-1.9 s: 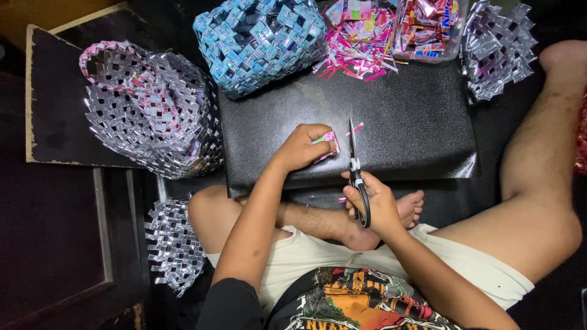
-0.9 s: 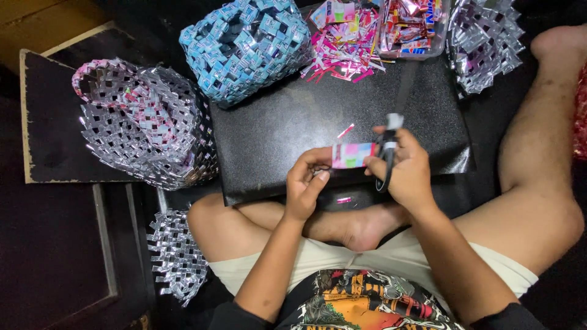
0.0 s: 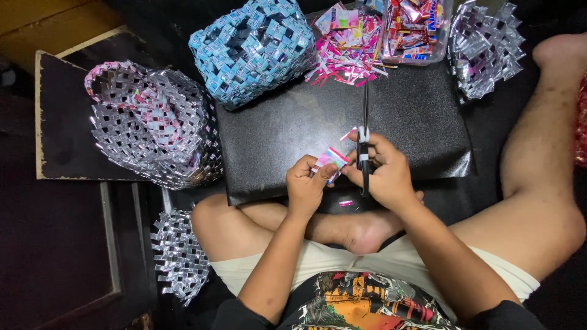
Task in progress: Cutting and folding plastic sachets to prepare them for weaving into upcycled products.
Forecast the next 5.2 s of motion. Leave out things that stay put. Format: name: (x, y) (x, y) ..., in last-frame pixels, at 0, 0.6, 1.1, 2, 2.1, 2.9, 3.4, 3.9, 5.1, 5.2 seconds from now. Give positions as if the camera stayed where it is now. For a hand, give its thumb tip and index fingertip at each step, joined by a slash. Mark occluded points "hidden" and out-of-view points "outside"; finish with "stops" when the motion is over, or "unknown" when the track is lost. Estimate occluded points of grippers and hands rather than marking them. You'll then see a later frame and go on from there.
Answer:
scissors with black and gray handles: (364, 142) (369, 138) (371, 139) (398, 118) (389, 120) (368, 127) (368, 127) (392, 136) (352, 192) (352, 192)
pink and blue plastic sachet: (331, 163) (334, 162) (334, 163) (334, 159) (334, 159) (341, 164) (327, 164) (319, 146) (325, 160) (324, 160)
left hand: (337, 165)/(327, 174) (338, 166)/(325, 160) (339, 173)/(337, 165) (348, 173)/(340, 148) (348, 172)/(340, 147) (353, 190)/(356, 161) (333, 161)/(342, 153) (326, 143)/(332, 145) (324, 160)/(328, 167) (325, 160)/(327, 168)
right hand: (348, 172)/(353, 137) (348, 166)/(357, 132) (349, 163)/(361, 129) (393, 140)/(407, 126) (385, 142)/(398, 135) (346, 177)/(350, 185) (338, 177)/(337, 162) (395, 162)/(403, 144) (352, 208)/(347, 190) (351, 207)/(346, 190)

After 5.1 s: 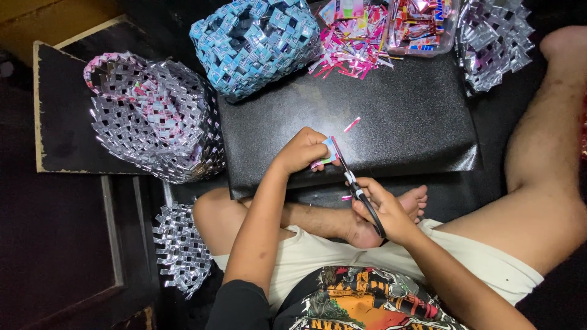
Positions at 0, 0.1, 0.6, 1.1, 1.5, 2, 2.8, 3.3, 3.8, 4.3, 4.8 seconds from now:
scissors with black and gray handles: (354, 185) (354, 185) (354, 184) (354, 183) (354, 183) (353, 183) (386, 150) (425, 115) (414, 111) (414, 111) (425, 126)
pink and blue plastic sachet: (327, 153) (326, 153) (327, 153) (329, 152) (329, 153) (329, 152) (330, 150) (328, 146) (336, 154) (349, 132) (340, 126)
left hand: (326, 153)/(330, 160) (327, 153)/(329, 161) (327, 154)/(329, 162) (328, 155)/(329, 162) (328, 155)/(330, 162) (327, 156)/(333, 161) (330, 154)/(336, 158) (329, 146)/(336, 153) (334, 130)/(341, 152) (341, 146)/(334, 117) (335, 138)/(332, 125)
right hand: (354, 202)/(350, 184) (353, 201)/(349, 184) (354, 199)/(347, 184) (354, 199)/(348, 185) (354, 200)/(347, 186) (352, 201)/(347, 187) (373, 172)/(393, 149) (431, 134)/(442, 125) (341, 164)/(341, 136) (366, 131)/(373, 114) (421, 167)/(452, 150)

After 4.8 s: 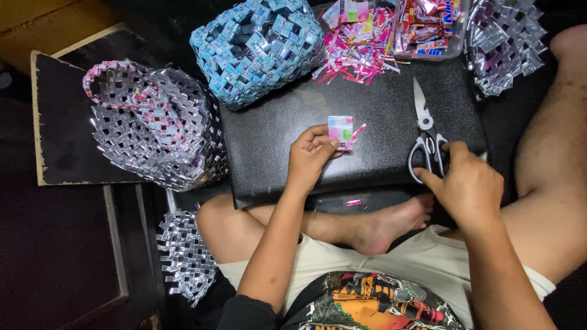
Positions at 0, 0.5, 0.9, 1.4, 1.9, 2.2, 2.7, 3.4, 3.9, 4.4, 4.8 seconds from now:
scissors with black and gray handles: (427, 131) (388, 169) (360, 182) (354, 180) (353, 181) (353, 180) (353, 179) (352, 179) (353, 177) (350, 174) (403, 148)
pink and blue plastic sachet: (340, 132) (340, 132) (334, 132) (335, 136) (329, 136) (333, 138) (333, 139) stops
left hand: (335, 144)/(333, 131) (340, 148)/(338, 130) (338, 154)/(329, 129) (336, 154)/(329, 132) (335, 152)/(319, 126) (336, 157)/(321, 130) (336, 156)/(322, 130) (336, 156)/(322, 129) (337, 159)/(325, 132) (337, 159)/(324, 131) (335, 151)/(316, 124)
right hand: (423, 172)/(454, 155) (380, 211)/(388, 172) (354, 204)/(356, 180) (350, 196)/(349, 178) (351, 197)/(349, 179) (351, 196)/(348, 180) (352, 195)/(348, 180) (349, 198)/(348, 180) (350, 195)/(349, 178) (345, 191)/(348, 175) (389, 169)/(410, 145)

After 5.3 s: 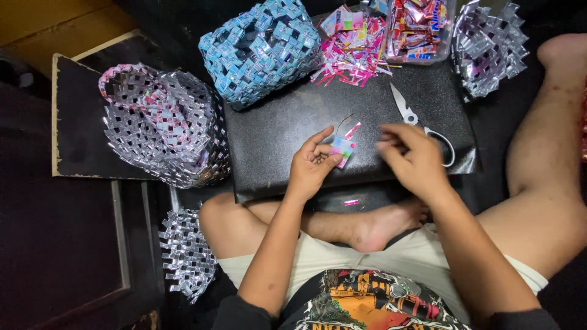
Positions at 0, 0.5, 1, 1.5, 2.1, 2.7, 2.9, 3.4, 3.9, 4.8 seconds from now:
pink and blue plastic sachet: (341, 151) (341, 155) (343, 173) (337, 184) (332, 174) (333, 155) (340, 155) (331, 148) (324, 148) (320, 132)
left hand: (343, 158)/(330, 129) (343, 156)/(335, 166) (342, 166)/(338, 165) (331, 187)/(325, 186) (322, 172)/(320, 172) (325, 159)/(322, 166) (333, 165)/(332, 175) (328, 159)/(323, 165) (322, 158)/(321, 164) (311, 138)/(309, 140)
right hand: (381, 148)/(380, 129) (353, 163)/(343, 134) (349, 169)/(348, 167) (349, 187)/(347, 187) (333, 187)/(334, 183) (338, 156)/(344, 159) (350, 149)/(357, 170) (341, 146)/(346, 150) (338, 147)/(337, 151) (326, 140)/(331, 147)

